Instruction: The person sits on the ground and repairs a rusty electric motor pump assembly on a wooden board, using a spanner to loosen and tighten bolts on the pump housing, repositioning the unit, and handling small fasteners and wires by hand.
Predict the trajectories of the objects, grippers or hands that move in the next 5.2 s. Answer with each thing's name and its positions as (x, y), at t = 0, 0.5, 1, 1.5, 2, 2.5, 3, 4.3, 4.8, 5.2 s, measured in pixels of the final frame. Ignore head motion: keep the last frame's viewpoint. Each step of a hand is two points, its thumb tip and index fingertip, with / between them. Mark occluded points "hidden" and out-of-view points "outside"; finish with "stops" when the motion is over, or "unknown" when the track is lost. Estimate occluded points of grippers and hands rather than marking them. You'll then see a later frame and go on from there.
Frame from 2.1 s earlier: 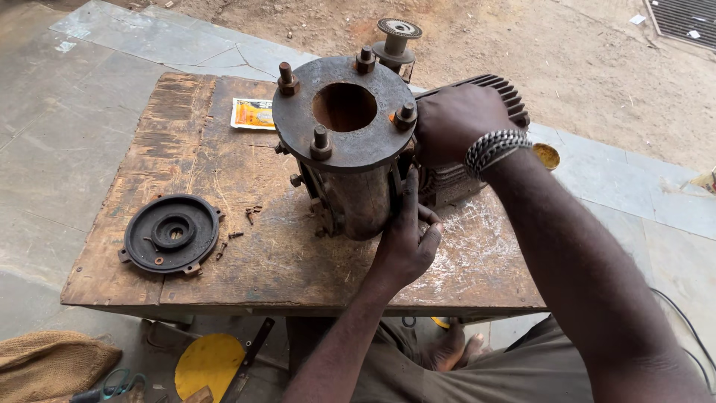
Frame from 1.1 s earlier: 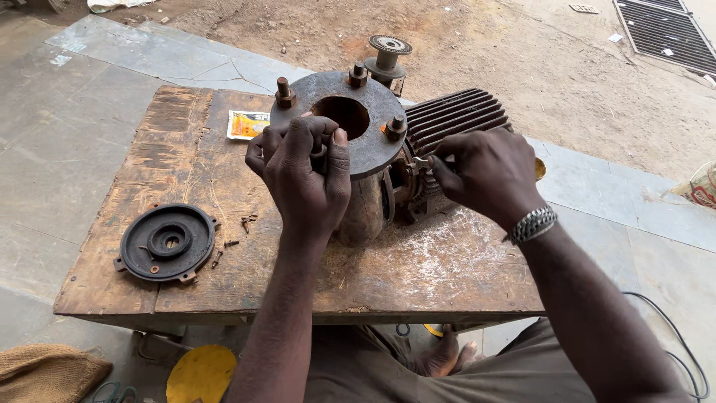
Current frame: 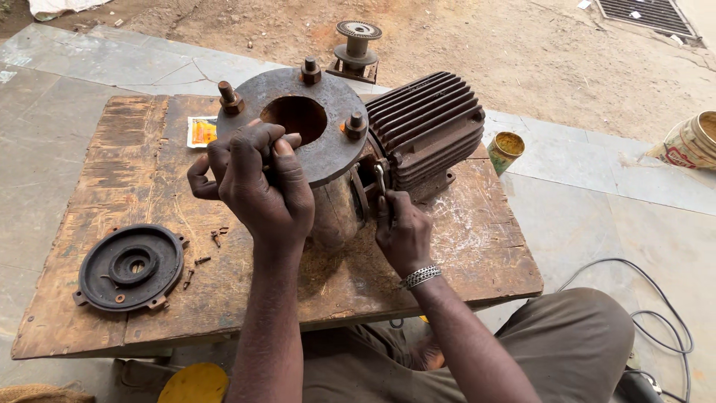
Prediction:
rusty electric motor pump assembly: (352, 162) (359, 164) (359, 159) (354, 155) (350, 155) (344, 159) (345, 160) (344, 164) (338, 159) (340, 158)
steel open-ended spanner: (381, 186) (408, 162) (399, 168) (406, 193) (395, 186) (384, 180) (405, 159) (403, 162) (387, 172) (376, 180)
left hand: (281, 141)/(283, 135) (293, 144)/(298, 137) (283, 147)/(289, 131) (270, 137)/(289, 123) (270, 133)/(286, 126) stops
right hand: (383, 198)/(383, 198) (411, 157)/(423, 167) (401, 161)/(423, 180) (411, 199)/(417, 209) (403, 131)/(424, 144) (384, 187)/(390, 197) (414, 154)/(426, 169) (418, 162)/(428, 178) (395, 140)/(418, 161) (374, 193)/(374, 201)

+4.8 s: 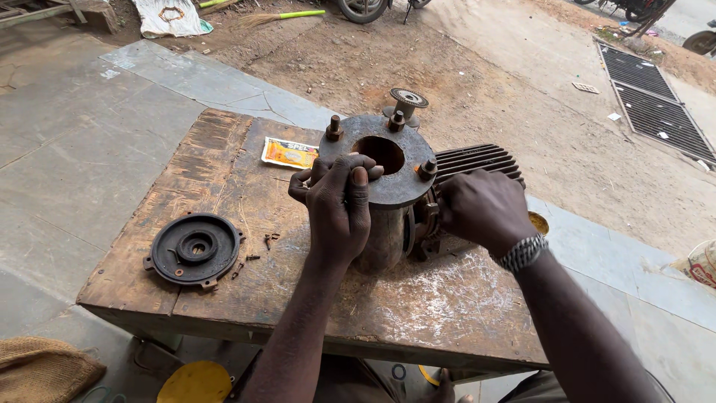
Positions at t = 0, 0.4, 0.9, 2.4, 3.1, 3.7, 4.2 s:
steel open-ended spanner: (435, 221) (423, 226) (419, 249) (454, 234) (439, 220) (429, 250) (447, 208)
right hand: (448, 195)/(467, 217) (419, 237)/(417, 244) (422, 259)/(420, 262) (466, 236)/(465, 237) (449, 230)/(450, 234) (440, 260)/(437, 256) (457, 200)/(456, 201)

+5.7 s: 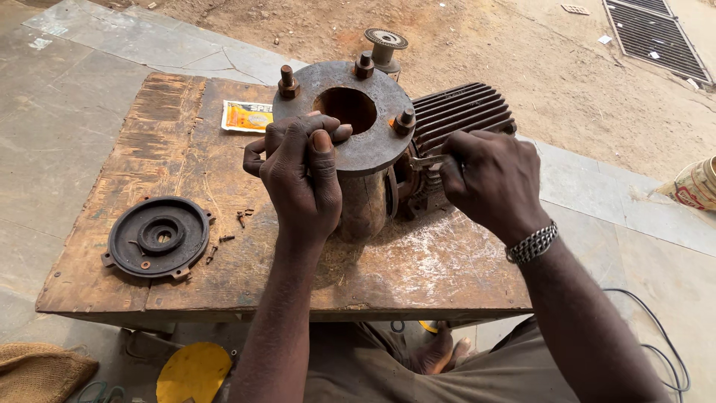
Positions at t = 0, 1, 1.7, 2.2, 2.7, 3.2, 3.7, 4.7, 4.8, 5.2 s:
rusty electric motor pump assembly: (393, 157) (392, 153) (391, 153) (388, 160) (383, 160) (377, 158) (410, 165) (440, 180) (443, 173) (449, 161)
steel open-ended spanner: (434, 160) (404, 208) (423, 156) (417, 168) (411, 198) (488, 123) (441, 80) (635, 143) (641, 109) (655, 99)
left hand: (324, 132)/(335, 126) (323, 126)/(336, 123) (325, 125)/(336, 122) (320, 132)/(330, 127) (312, 133)/(326, 129) (293, 67)/(308, 77) (456, 192)/(439, 191) (359, 75)/(346, 66) (350, 93)/(324, 83) (336, 212)/(286, 174)
right hand: (453, 151)/(456, 165) (408, 223)/(409, 227) (442, 135)/(453, 157) (430, 153)/(440, 178) (414, 217)/(410, 224) (475, 134)/(465, 133) (440, 86)/(430, 93) (646, 145)/(611, 147) (641, 108)/(608, 113) (594, 94)/(571, 72)

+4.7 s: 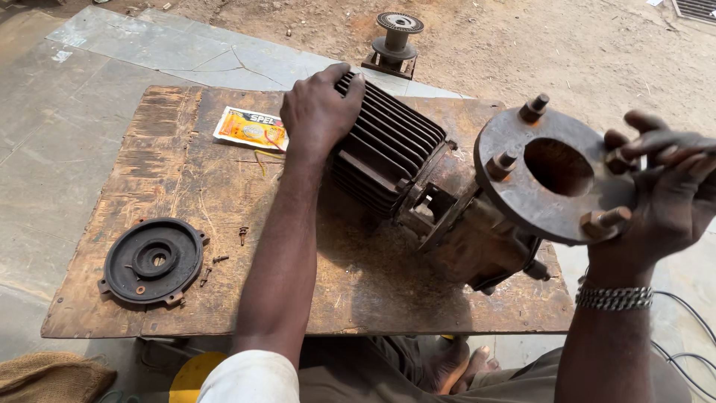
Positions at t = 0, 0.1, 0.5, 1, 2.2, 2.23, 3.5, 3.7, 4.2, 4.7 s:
rusty electric motor pump assembly: (447, 190) (451, 181) (458, 167) (453, 173) (440, 171) (438, 169) (437, 168) (441, 178) (458, 240) (470, 190)
steel open-ended spanner: (682, 148) (693, 103) (712, 90) outside (594, 201) (586, 201) hidden hidden (565, 300) (600, 202)
left hand: (356, 77)/(343, 66) (345, 98)/(320, 87) (331, 230)/(280, 189) (260, 281)/(258, 284) (259, 159)/(253, 143) (266, 160)/(266, 142) (299, 177)/(293, 185) (295, 185)/(292, 199) (295, 280)/(284, 247) (302, 194)/(310, 227)
right hand: (697, 152)/(651, 152) (693, 102)/(649, 107) (633, 84)/(605, 57) outside/(685, 86) (616, 184)/(581, 189) (605, 186)/(573, 186) (536, 190)/(507, 190) (544, 207)/(513, 212) (550, 298)/(549, 283) (601, 196)/(551, 211)

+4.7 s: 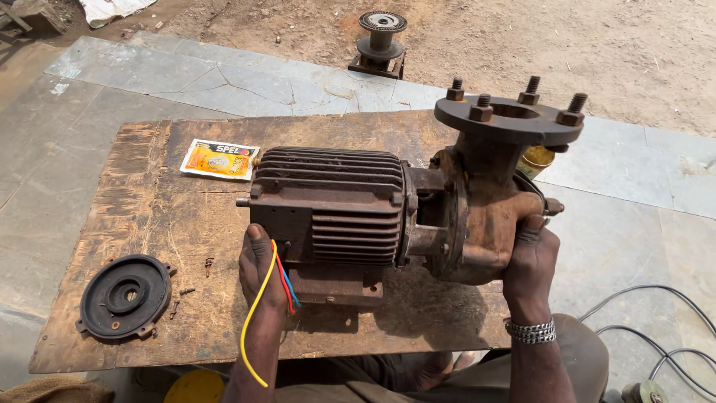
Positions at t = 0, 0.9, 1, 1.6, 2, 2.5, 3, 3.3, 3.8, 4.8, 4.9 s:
rusty electric motor pump assembly: (416, 215) (397, 153) (397, 151) (405, 149) (404, 169) (399, 167) (395, 172) (387, 179) stops
steel open-ended spanner: (541, 222) (506, 114) (507, 112) (493, 96) (506, 120) (514, 97) (468, 179) (414, 243) (489, 149) stops
left hand: (252, 229)/(269, 256) (289, 142)/(272, 154) (291, 141)/(271, 153) (317, 158)/(299, 162) (305, 167)/(281, 173) (307, 163)/(271, 168) (296, 161)/(268, 165) (398, 267)/(399, 241) (412, 166)/(419, 162) (391, 173)/(408, 143) (389, 175)/(415, 133)
right hand: (537, 218)/(501, 229) (493, 109)/(495, 138) (494, 106)/(496, 133) (477, 87)/(465, 104) (495, 123)/(483, 134) (508, 106)/(513, 123) (480, 174)/(479, 177) (416, 249)/(417, 241) (491, 155)/(495, 150) (482, 155)/(484, 152) (482, 156)/(485, 152)

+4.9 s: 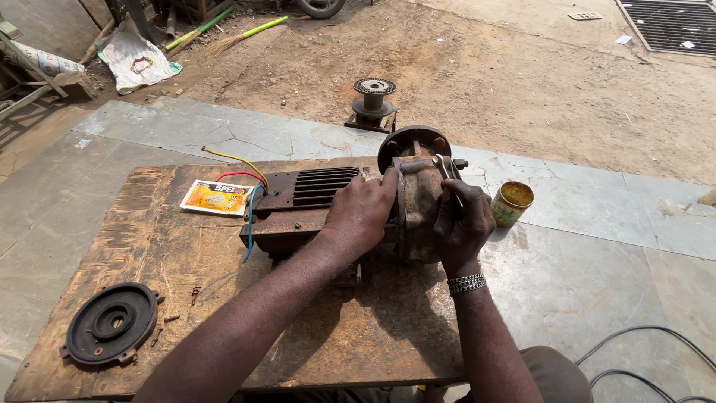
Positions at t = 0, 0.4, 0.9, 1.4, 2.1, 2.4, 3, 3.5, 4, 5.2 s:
steel open-ended spanner: (451, 184) (450, 184) (451, 182) (452, 181) (454, 180) (459, 185) (394, 225) (397, 228) (391, 177) (415, 211)
left hand: (369, 208)/(390, 171) (367, 210)/(405, 158) (374, 209)/(417, 160) (377, 204)/(421, 157) (377, 200)/(413, 148) (383, 194)/(418, 145) (383, 194)/(392, 184) (385, 193)/(393, 182) (373, 176)/(374, 166) (370, 172)/(366, 152)
right hand: (447, 188)/(448, 184) (446, 188)/(447, 185) (446, 189)/(446, 184) (448, 188)/(448, 183) (454, 185)/(454, 181) (454, 183)/(458, 179) (390, 239)/(391, 231) (399, 248)/(393, 237) (393, 189)/(394, 184) (405, 203)/(408, 201)

